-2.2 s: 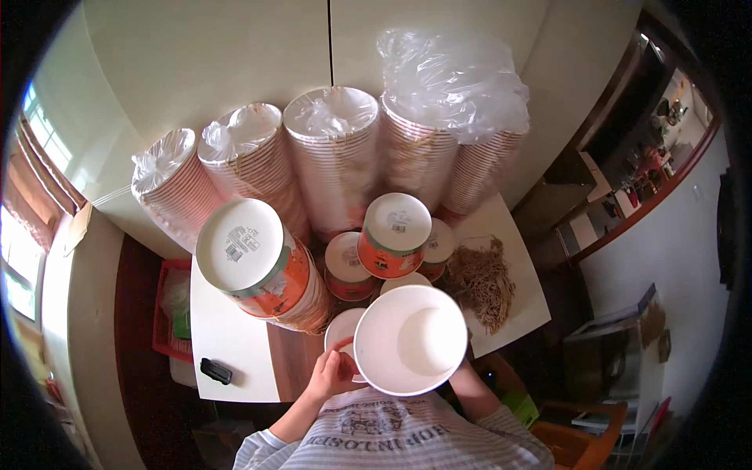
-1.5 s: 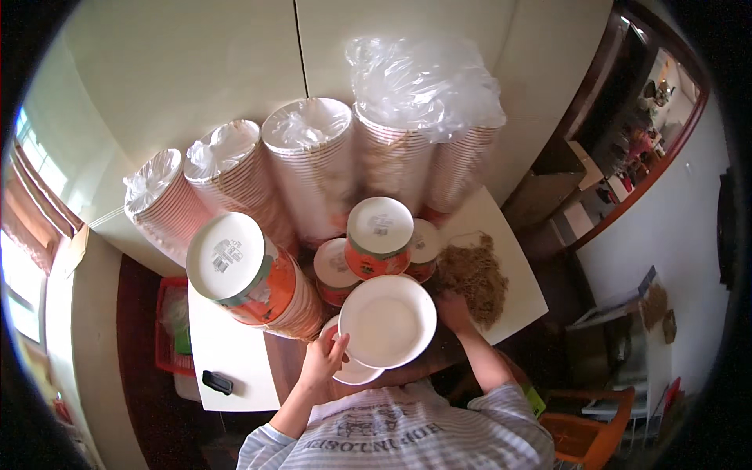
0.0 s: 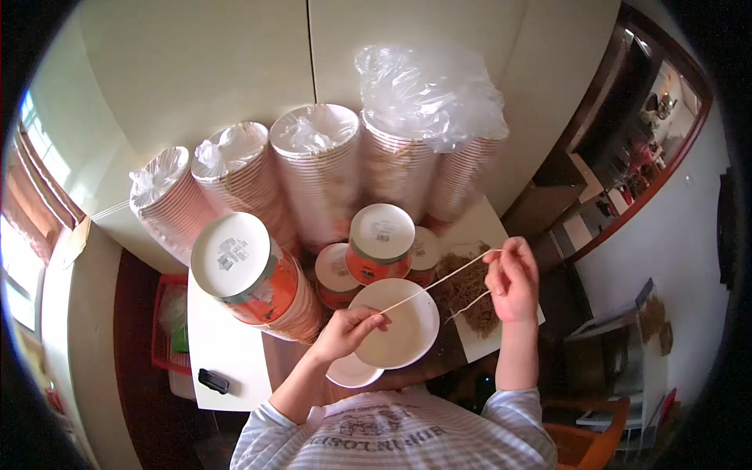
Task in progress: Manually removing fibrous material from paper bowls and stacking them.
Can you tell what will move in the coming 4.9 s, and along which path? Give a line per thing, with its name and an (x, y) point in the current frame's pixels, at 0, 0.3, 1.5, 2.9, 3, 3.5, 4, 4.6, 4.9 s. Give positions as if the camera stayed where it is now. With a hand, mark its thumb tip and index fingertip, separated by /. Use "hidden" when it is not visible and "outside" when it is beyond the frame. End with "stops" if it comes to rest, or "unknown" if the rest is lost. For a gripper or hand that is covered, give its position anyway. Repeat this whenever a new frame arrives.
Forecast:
strand of brown twine: (437, 283) (399, 312) (384, 306) (367, 338) (368, 338) (367, 338) (365, 338) (364, 339) (360, 342)
left hand: (380, 319)/(386, 322) (348, 333)/(353, 334) (354, 345)/(353, 342) (347, 354)/(346, 343) stops
right hand: (504, 254)/(503, 250) (459, 292)/(459, 289) (411, 302)/(408, 291) (363, 341)/(362, 339) (363, 340)/(363, 338) (363, 343)/(364, 341) (359, 341)/(360, 338) stops

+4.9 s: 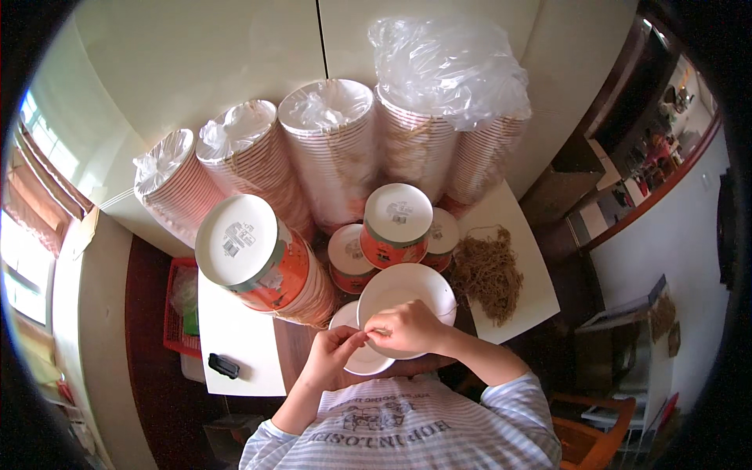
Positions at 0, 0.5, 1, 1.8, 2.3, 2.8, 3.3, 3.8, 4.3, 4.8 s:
left hand: (362, 336)/(364, 335) (358, 337)/(358, 334) (357, 337)/(355, 333) (351, 335)/(352, 330) (356, 338)/(355, 332) (358, 340)/(357, 331) (358, 338)/(356, 332) (335, 340)/(338, 339) (353, 332)/(356, 322) (359, 331)/(362, 330)

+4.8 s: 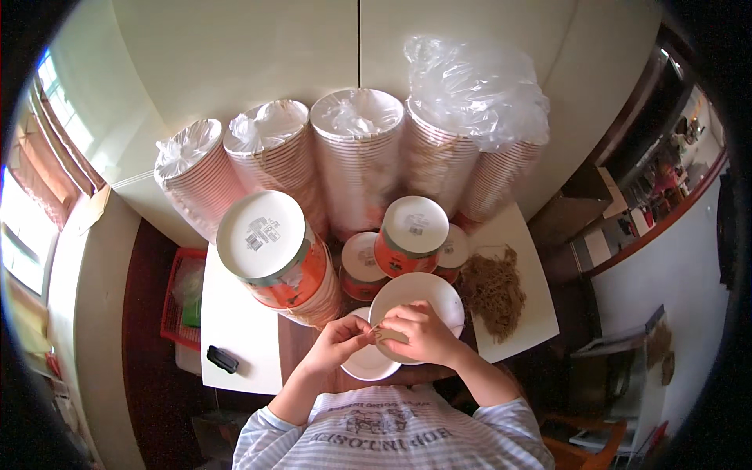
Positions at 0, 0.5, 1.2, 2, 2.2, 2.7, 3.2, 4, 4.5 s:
left hand: (370, 335)/(373, 334) (370, 335)/(373, 335) (367, 336)/(363, 330) (367, 344)/(363, 333) (366, 340)/(366, 332) (360, 331)/(363, 324) (362, 339)/(372, 327) (367, 340)/(365, 310) (366, 340)/(363, 309)
right hand: (389, 334)/(383, 328) (382, 336)/(383, 330) (374, 345)/(375, 332) (379, 334)/(382, 329) (378, 334)/(380, 328) (381, 334)/(382, 328) (380, 332)/(381, 326) (383, 333)/(383, 326) (384, 339)/(380, 330)

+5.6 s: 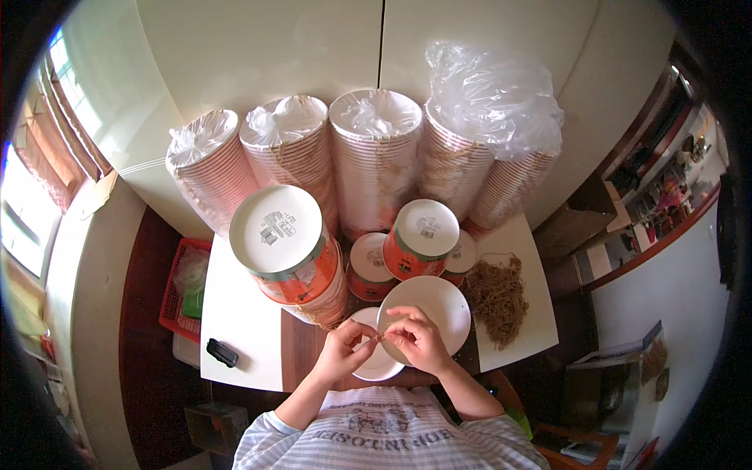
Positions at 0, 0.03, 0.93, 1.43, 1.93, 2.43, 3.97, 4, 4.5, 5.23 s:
strand of brown twine: (382, 337) (382, 337) (384, 341) (385, 339) (385, 342) (384, 342) (375, 354) (375, 354) (376, 358) (372, 366)
left hand: (374, 344)/(374, 337) (373, 344)/(373, 338) (374, 346)/(375, 340) (377, 340)/(375, 335) (378, 343)/(379, 340) (376, 341)/(377, 340) (367, 356)/(366, 350) (368, 357)/(366, 351) (371, 367)/(369, 363) (374, 347)/(376, 352)
right hand: (389, 333)/(392, 329) (389, 333)/(392, 329) (392, 336)/(394, 333) (392, 336)/(393, 334) (393, 338)/(394, 335) (391, 340)/(393, 338) (383, 379)/(385, 373) (379, 381)/(381, 376) (370, 375)/(376, 373) (374, 396)/(377, 395)

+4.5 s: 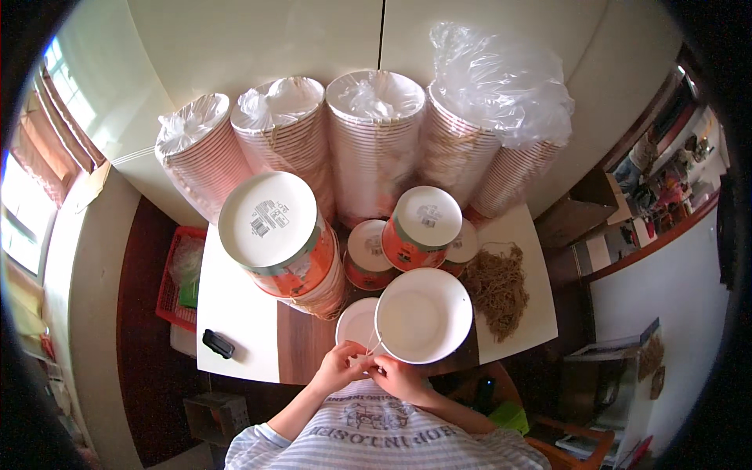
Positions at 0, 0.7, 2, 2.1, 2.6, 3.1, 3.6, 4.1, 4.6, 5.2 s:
orange paper bowl with white interior: (423, 316) (422, 316) (416, 295) (416, 292) (413, 293) (414, 292) (417, 293) (417, 291) (416, 293) (428, 318)
strand of brown twine: (374, 350) (369, 358) (395, 341) (394, 339) (391, 342) (388, 346) (385, 349) (394, 350) (422, 359) (489, 311)
left hand: (368, 360)/(366, 356) (372, 340)/(374, 344) (392, 344)/(398, 345) (392, 343)/(398, 344) (388, 337)/(389, 338) (387, 334)/(386, 334) (389, 332)/(388, 336) (387, 332)/(385, 332) (359, 303)/(376, 290) (407, 364)/(415, 351)
right hand: (368, 368)/(373, 366) (371, 390)/(375, 389) (399, 367)/(403, 339) (392, 362)/(399, 335) (392, 349)/(389, 346) (389, 354)/(389, 355) (387, 361)/(391, 366) (395, 373)/(397, 369) (463, 381)/(468, 385) (556, 318)/(525, 330)

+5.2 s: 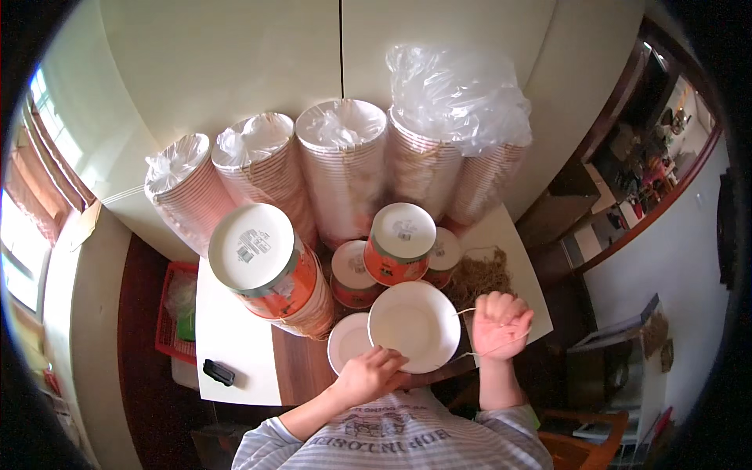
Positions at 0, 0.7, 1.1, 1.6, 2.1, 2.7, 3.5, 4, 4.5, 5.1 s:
strand of brown twine: (468, 313) (420, 333) (397, 302) (398, 296) (397, 291) (394, 290) (375, 319) (384, 333) (381, 326) (372, 328)
left hand: (399, 373)/(404, 359) (398, 338)/(398, 334) (389, 313)/(390, 308) (388, 297)/(388, 295) (386, 290)/(389, 285) (383, 288)/(389, 282) (367, 330)/(366, 322) (338, 339)/(342, 343) (373, 334)/(374, 329) (361, 329)/(361, 327)
right hand: (534, 310)/(506, 326) (462, 341)/(447, 344) (407, 312)/(399, 296) (403, 297)/(405, 292) (404, 292)/(407, 289) (400, 292)/(403, 290) (379, 323)/(378, 317) (398, 333)/(396, 324) (390, 329)/(385, 326) (376, 352)/(380, 349)

